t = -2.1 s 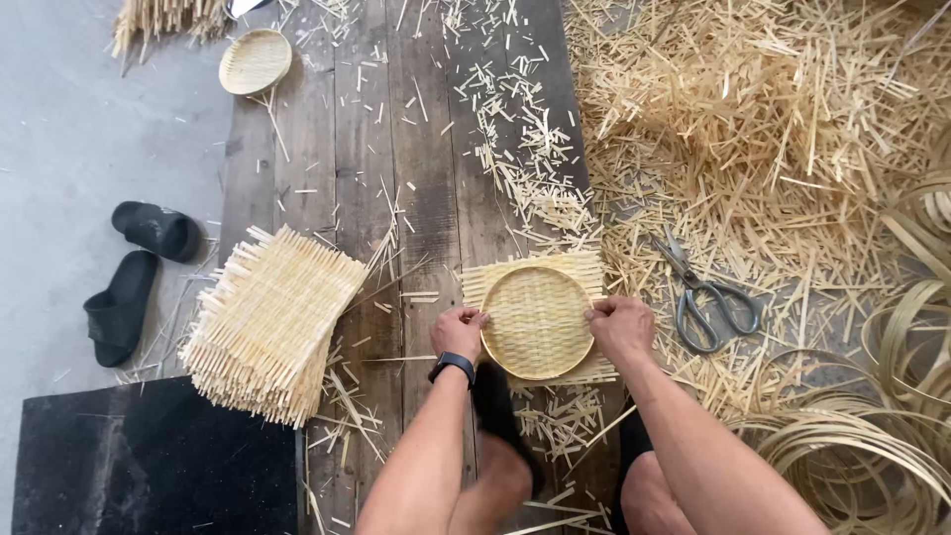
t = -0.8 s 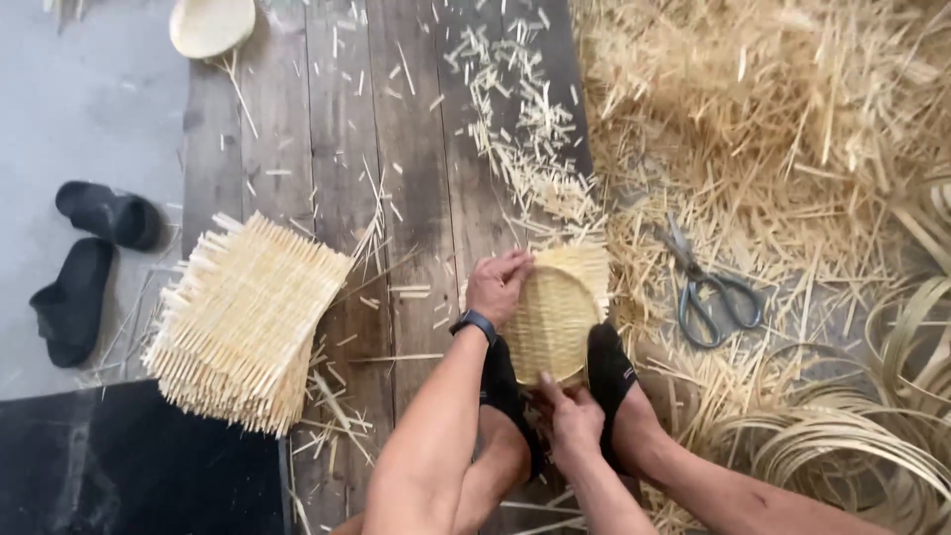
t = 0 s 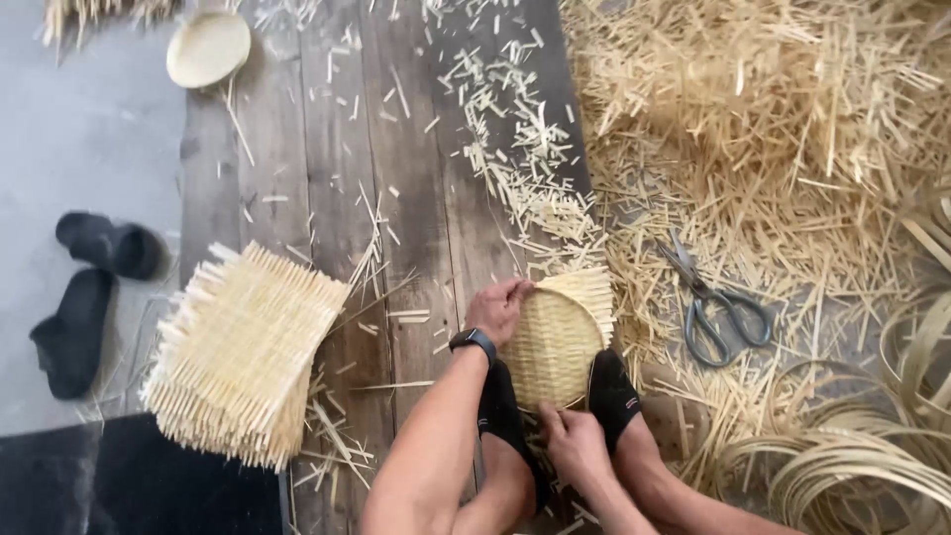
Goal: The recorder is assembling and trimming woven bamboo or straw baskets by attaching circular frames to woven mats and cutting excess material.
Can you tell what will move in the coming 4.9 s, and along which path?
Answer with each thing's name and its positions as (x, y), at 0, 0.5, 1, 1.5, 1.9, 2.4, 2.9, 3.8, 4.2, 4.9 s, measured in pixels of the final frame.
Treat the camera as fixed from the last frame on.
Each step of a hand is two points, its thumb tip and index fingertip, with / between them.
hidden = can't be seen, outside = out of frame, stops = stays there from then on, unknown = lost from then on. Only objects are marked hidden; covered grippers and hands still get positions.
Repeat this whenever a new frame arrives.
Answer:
woven bamboo mat with round rim: (551, 346) (549, 355) (540, 365) (560, 328) (542, 329) (557, 319) (561, 343) (571, 346) (570, 355) (566, 353)
round wooden mold: hidden hidden hidden hidden (541, 326) (557, 319) (563, 343) (572, 346) (572, 355) (569, 353)
large metal scissors: (709, 302) (709, 302) (709, 302) (709, 302) (720, 290) (690, 304) (631, 329) (635, 321) (628, 326) (654, 322)
left hand: (526, 279)/(526, 278) (527, 284)/(527, 286) (521, 284)/(514, 294) (559, 314)/(545, 290) (518, 403)/(527, 389) (585, 355)/(547, 284) (597, 360)/(539, 305) (568, 396)/(586, 314) (585, 381)/(570, 309) (582, 391)/(575, 318)
right hand: (543, 406)/(548, 431) (554, 288)/(553, 293) (556, 286)/(564, 296) (723, 261)/(721, 263) (737, 330)/(749, 319) (704, 349)/(699, 327) (640, 349)/(673, 332) (674, 324)/(677, 322) (647, 341)/(670, 323) (664, 342)/(691, 330)

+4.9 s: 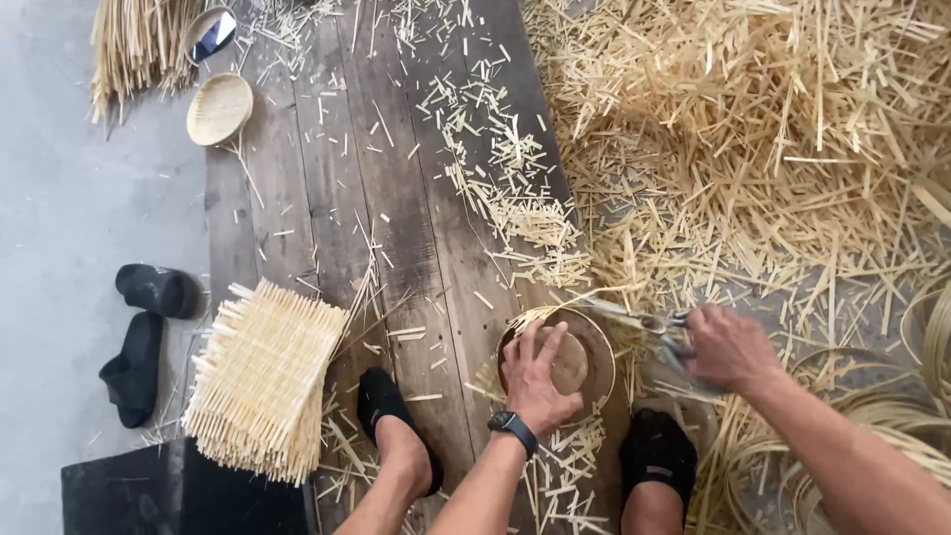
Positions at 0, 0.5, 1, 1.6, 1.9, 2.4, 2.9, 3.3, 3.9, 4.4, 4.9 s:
large metal scissors: (655, 327) (638, 336) (636, 329) (622, 323) (631, 321) (630, 320) (635, 333) (666, 301) (698, 301) stops
left hand: (574, 403)/(563, 330) (582, 398)/(541, 325) (572, 395)/(537, 321) (583, 393)/(544, 321) (580, 380)/(529, 321) (576, 388)/(546, 320) (560, 415)/(572, 344) (560, 392)/(558, 328) (579, 317)/(569, 314) (505, 351)/(498, 346) (527, 392)/(538, 386)
right hand: (667, 348)/(698, 333) (685, 337)/(689, 340) (677, 341)/(684, 329) (639, 346)/(666, 317) (660, 337)/(677, 324) (640, 343)/(668, 312) (643, 357)/(665, 324) (683, 332)/(710, 327) (606, 355)/(610, 357) (615, 381)/(617, 373) (607, 393)/(601, 393)

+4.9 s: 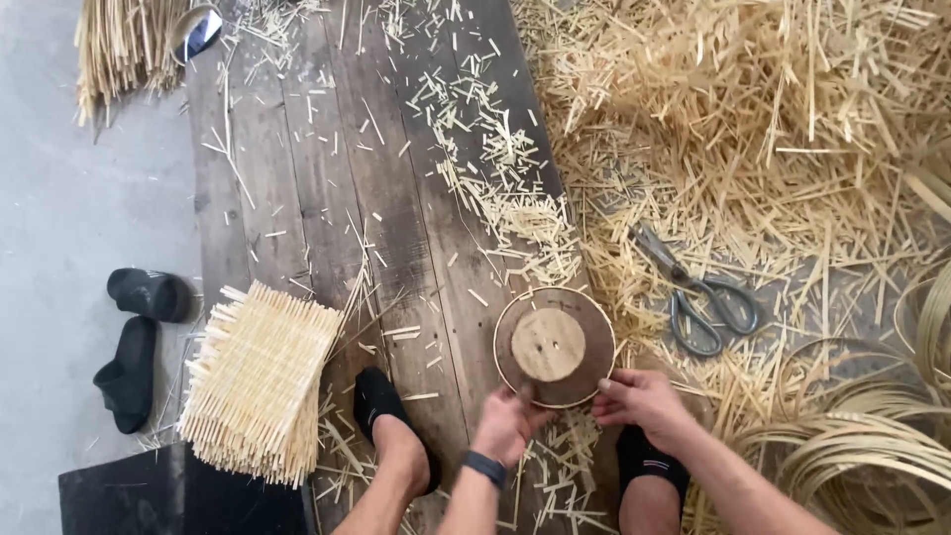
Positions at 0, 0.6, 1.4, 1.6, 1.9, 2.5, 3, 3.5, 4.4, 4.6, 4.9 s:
woven bamboo mat with round rim: (554, 348) (540, 342) (524, 354) (557, 412) (386, 169) (275, 35) stops
round wooden mold: (553, 346) (552, 347) (623, 360) (643, 346) (629, 351) (548, 356) (554, 344) (544, 349) hidden hidden hidden
square woven bamboo mat: (262, 370) (262, 370) (262, 370) (262, 370) (262, 370) (262, 370) (270, 357) (274, 302) (534, 356) stops
square woven bamboo mat: hidden hidden hidden hidden hidden hidden (280, 384) (323, 340) (311, 343) stops
left hand: (524, 383)/(535, 377) (508, 373)/(509, 370) (454, 341)/(464, 347) (497, 411)/(497, 420) (437, 308)/(442, 294) (402, 343)/(382, 325) (294, 349)/(288, 343) (286, 321)/(294, 340) (485, 367)/(480, 362) (474, 366)/(445, 366) (540, 420)/(537, 421)
right hand: (602, 380)/(597, 381) (605, 366)/(608, 369) (646, 378)/(651, 332) (662, 358)/(663, 316) (656, 357)/(653, 323) (595, 370)/(593, 370) (604, 366)/(604, 379) (603, 368)/(601, 379) (592, 352)/(601, 352) (589, 352)/(601, 352) (584, 351)/(596, 344)

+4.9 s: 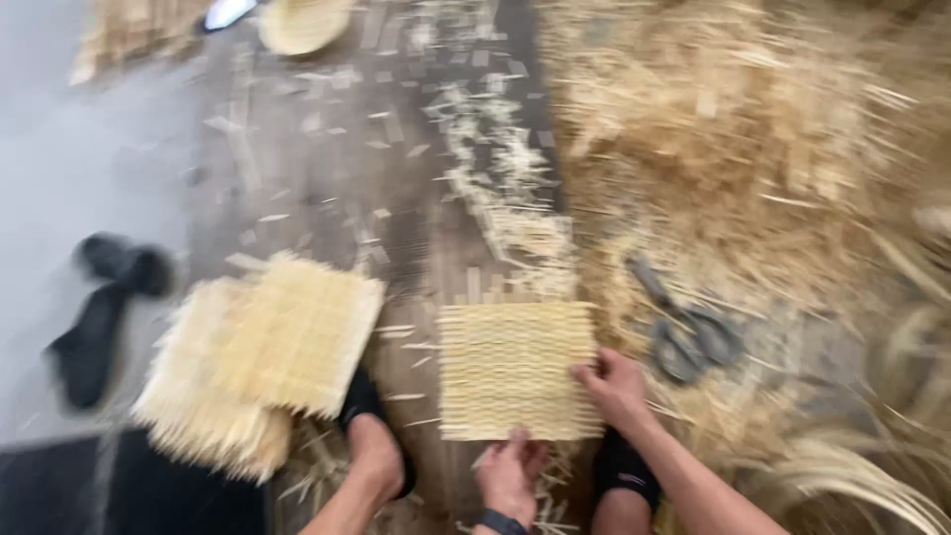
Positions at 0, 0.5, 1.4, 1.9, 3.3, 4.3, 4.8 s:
thin bamboo hoop: hidden hidden (649, 393) (589, 397) (634, 458) (550, 362) (540, 367)
left hand: (521, 434)/(516, 434) (506, 421)/(518, 428) (554, 339)/(562, 337) (511, 321)/(530, 331) (521, 313)/(541, 378) (463, 331)/(471, 318) (475, 360)/(477, 342)
right hand: (572, 368)/(583, 364) (831, 285)/(852, 273) (735, 369)/(737, 371) (682, 318)/(653, 342) (578, 375)/(567, 363) (618, 335)/(629, 320) (595, 357)/(600, 354)

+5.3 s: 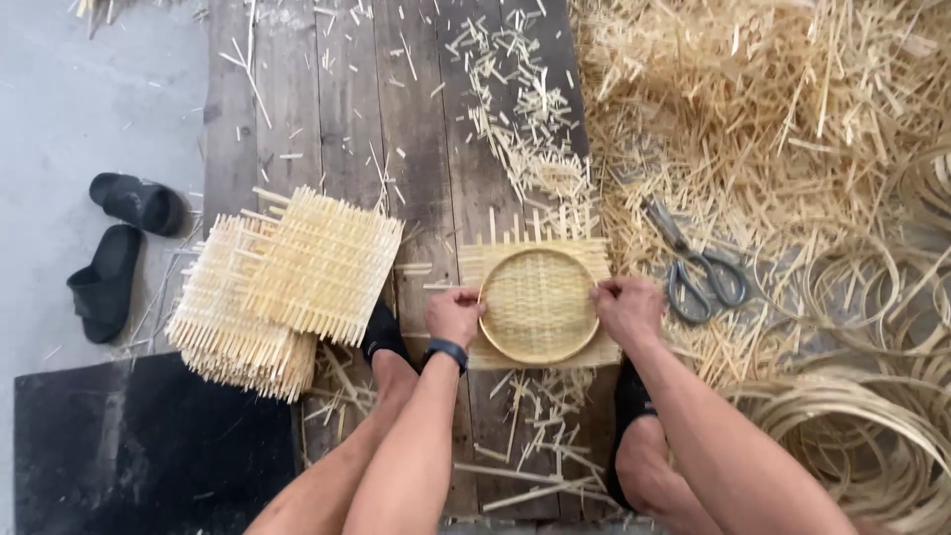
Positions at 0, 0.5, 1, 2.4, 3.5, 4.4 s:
left hand: (483, 306)/(479, 293) (478, 308)/(474, 302) (478, 307)/(470, 301) (533, 253)/(530, 246) (525, 245)/(525, 246) (534, 280)/(519, 250)
right hand: (594, 297)/(601, 294) (590, 290)/(596, 289) (591, 286)/(598, 285) (546, 363)/(546, 355) (538, 251)/(538, 229) (741, 273)/(754, 279)

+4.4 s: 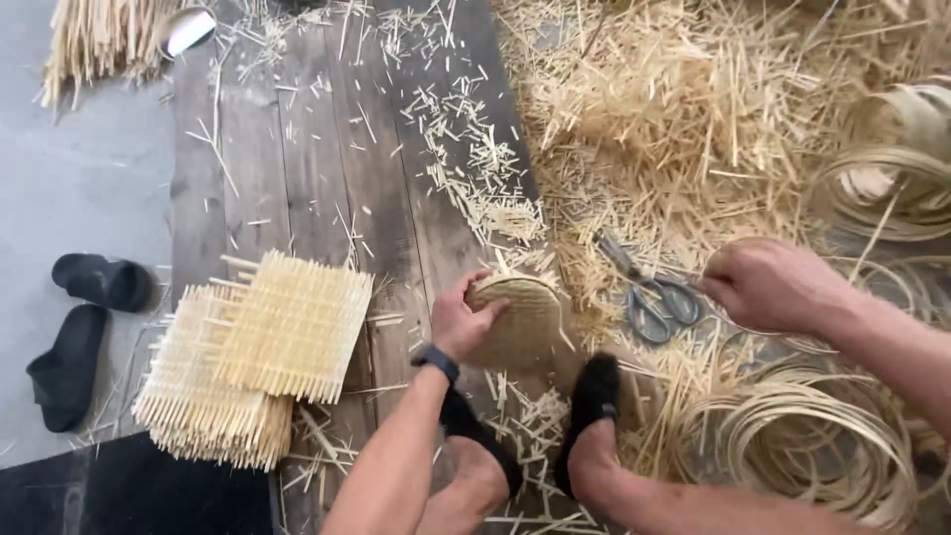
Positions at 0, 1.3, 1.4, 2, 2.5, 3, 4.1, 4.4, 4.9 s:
large metal scissors: (645, 287) (601, 315) (596, 315) (612, 312) (609, 312) (610, 315) (619, 304) (599, 298) (607, 310)
square woven bamboo mat: (520, 320) (536, 332) (533, 332) (530, 326) (534, 330) (542, 323) (533, 318) (542, 323) (541, 321)
left hand: (510, 308)/(494, 279) (577, 336)/(508, 297) (566, 333)/(508, 297) (556, 360)/(544, 296) (569, 345)/(526, 288) (571, 351)/(549, 287) (555, 371)/(557, 304) (564, 344)/(519, 291) (557, 347)/(539, 287)
right hand: (700, 287)/(714, 291) (612, 335)/(635, 305) (612, 321)/(636, 300) (643, 312)/(655, 308) (631, 312)/(646, 297) (619, 326)/(644, 308) (642, 307)/(661, 305) (615, 306)/(639, 294) (632, 313)/(651, 305)

